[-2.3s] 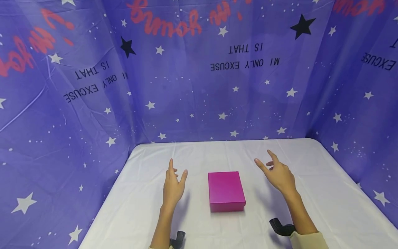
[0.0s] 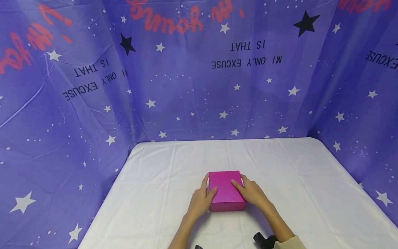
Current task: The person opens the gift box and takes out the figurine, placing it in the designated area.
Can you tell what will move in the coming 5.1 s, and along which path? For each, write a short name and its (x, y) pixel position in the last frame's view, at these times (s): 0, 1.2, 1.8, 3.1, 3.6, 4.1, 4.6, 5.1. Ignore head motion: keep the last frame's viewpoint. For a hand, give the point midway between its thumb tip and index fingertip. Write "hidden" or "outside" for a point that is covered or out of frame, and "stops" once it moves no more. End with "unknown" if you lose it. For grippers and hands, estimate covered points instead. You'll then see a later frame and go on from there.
magenta gift box lid: (227, 187) (227, 185) (224, 177) (217, 172) (215, 166) (214, 162) (214, 163) (214, 167)
left hand: (212, 181) (212, 180) (208, 172) (202, 169) stops
right hand: (235, 179) (234, 177) (233, 166) (228, 165) (225, 162) (225, 161) (226, 163) (224, 173)

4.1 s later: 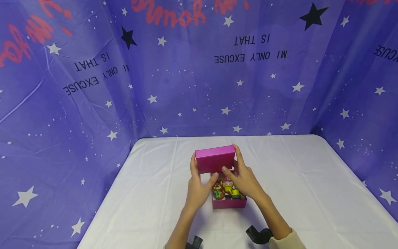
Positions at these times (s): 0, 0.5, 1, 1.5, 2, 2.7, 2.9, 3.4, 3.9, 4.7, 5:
magenta gift box lid: (216, 159) (216, 160) (216, 164) (206, 168) (188, 173) (182, 186) (182, 187) stops
left hand: (205, 164) (201, 164) (203, 166) (194, 170) (176, 176) (171, 188) (172, 189) (174, 192) (174, 192) (179, 173) (201, 168)
right hand: (228, 158) (228, 161) (227, 170) (217, 176) (196, 183) (186, 195) (187, 196) (188, 195) (190, 191) (200, 179) (228, 170)

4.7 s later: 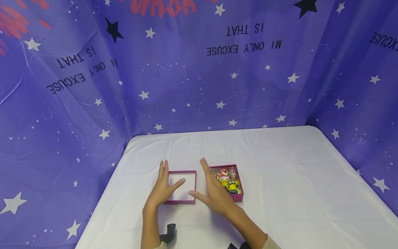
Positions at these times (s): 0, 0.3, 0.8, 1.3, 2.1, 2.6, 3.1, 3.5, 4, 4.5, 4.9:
yellow minion figurine with goggles: (233, 186) (233, 186) (233, 186) (233, 186) (233, 186) (233, 186) (232, 185) (233, 185) (233, 185) (233, 184) (240, 176)
left hand: (173, 171) (196, 165) (217, 182) stops
right hand: (195, 177) (223, 166) (233, 178) (232, 181) (239, 175) (233, 185) (232, 187) (231, 187) (232, 187) (233, 185) (241, 176)

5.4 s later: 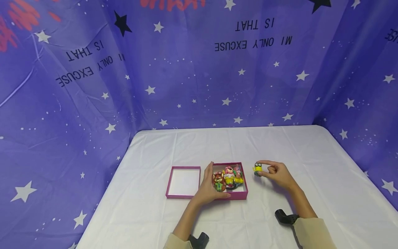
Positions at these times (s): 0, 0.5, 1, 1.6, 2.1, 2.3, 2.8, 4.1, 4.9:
small pink and green figurine: (238, 170) (238, 170) (238, 170) (238, 170) (238, 170) (238, 170) (238, 170) (239, 167) (275, 165)
right hand: (258, 168) (259, 172) (260, 173) (266, 168) (243, 169) (238, 170) (236, 171) (239, 167) (274, 165)

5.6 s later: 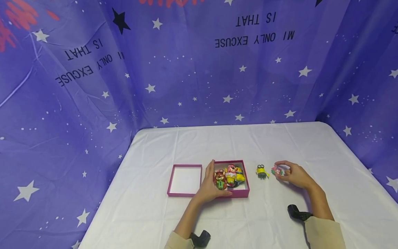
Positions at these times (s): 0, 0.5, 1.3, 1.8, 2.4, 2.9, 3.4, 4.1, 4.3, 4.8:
pink bear figurine in yellow outfit: (231, 175) (231, 175) (231, 175) (231, 175) (231, 175) (231, 175) (232, 174) (234, 171) (239, 166) (275, 161)
right hand: (275, 171) (277, 169) (242, 168) (233, 175) (231, 177) (231, 177) (231, 176) (233, 172) (239, 167) (275, 161)

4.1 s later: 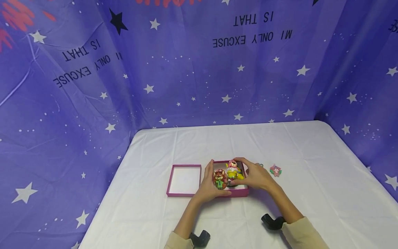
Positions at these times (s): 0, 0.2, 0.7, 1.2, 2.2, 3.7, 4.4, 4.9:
pink bear figurine in yellow outfit: (233, 170) (238, 166) (273, 160) (293, 167) stops
right hand: (232, 172) (238, 166) (274, 160) (294, 167) (295, 169) (226, 170) (219, 179) (219, 180)

